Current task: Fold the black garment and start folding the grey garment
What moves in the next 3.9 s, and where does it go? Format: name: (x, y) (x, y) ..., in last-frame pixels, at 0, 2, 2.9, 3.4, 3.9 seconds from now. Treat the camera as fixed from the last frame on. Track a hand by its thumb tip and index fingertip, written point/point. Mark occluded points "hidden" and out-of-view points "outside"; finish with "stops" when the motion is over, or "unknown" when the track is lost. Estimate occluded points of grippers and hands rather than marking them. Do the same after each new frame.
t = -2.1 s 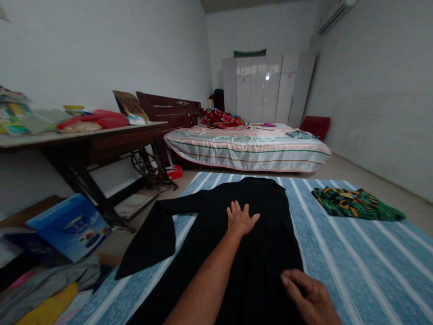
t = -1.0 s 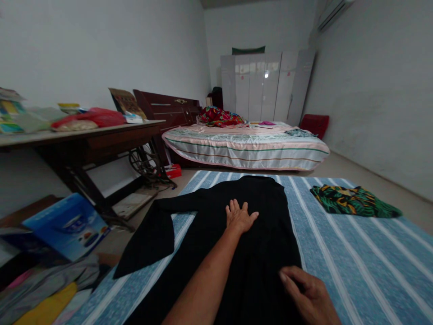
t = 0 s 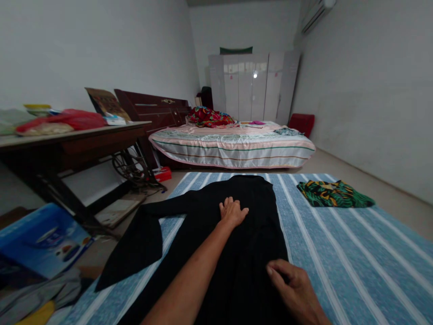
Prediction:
black long-sleeved garment: (227, 247) (230, 232) (228, 227) stops
left hand: (247, 208)/(239, 205) (249, 189)/(248, 189) (270, 184)/(267, 181) unknown
right hand: (269, 269)/(268, 281) (256, 281)/(256, 274) (250, 280)/(256, 276) stops

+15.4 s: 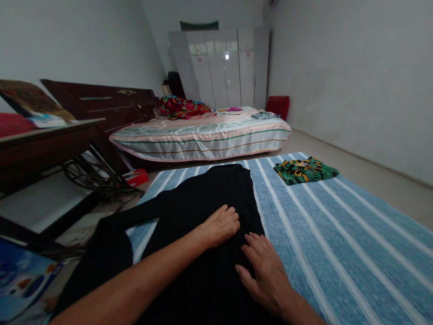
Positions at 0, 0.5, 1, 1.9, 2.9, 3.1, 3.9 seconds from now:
left hand: (233, 230)/(232, 232) (233, 229)/(232, 232) (230, 227)/(230, 229) (247, 178)/(249, 172) (239, 179)/(240, 173) (222, 197)/(225, 189) outside
right hand: (242, 266)/(240, 251) (241, 267)/(239, 251) (235, 265)/(240, 242) (229, 266)/(237, 240) (235, 266)/(239, 243) (238, 263)/(241, 242) (242, 260)/(246, 243)

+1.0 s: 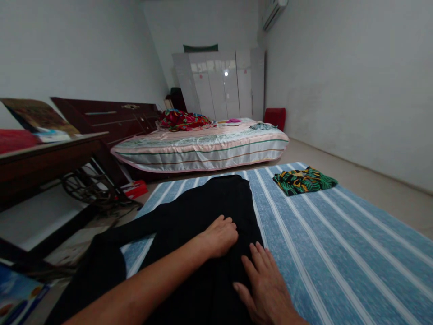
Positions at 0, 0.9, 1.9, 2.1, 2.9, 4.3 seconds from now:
left hand: (231, 242)/(230, 244) (248, 189)/(249, 183) (239, 191)/(240, 185) (222, 210)/(225, 201) outside unknown
right hand: (235, 286)/(241, 259) (229, 287)/(237, 257) (235, 286)/(240, 260) (238, 283)/(242, 259) (243, 280)/(248, 260) (248, 277)/(250, 256)

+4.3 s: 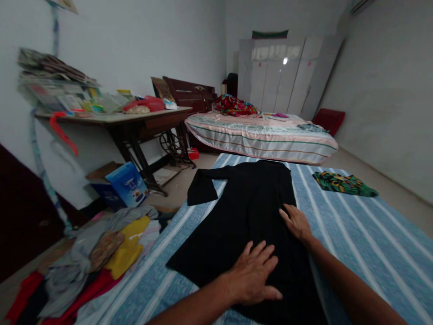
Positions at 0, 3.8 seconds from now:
left hand: (285, 303)/(281, 262) (255, 308)/(268, 296)

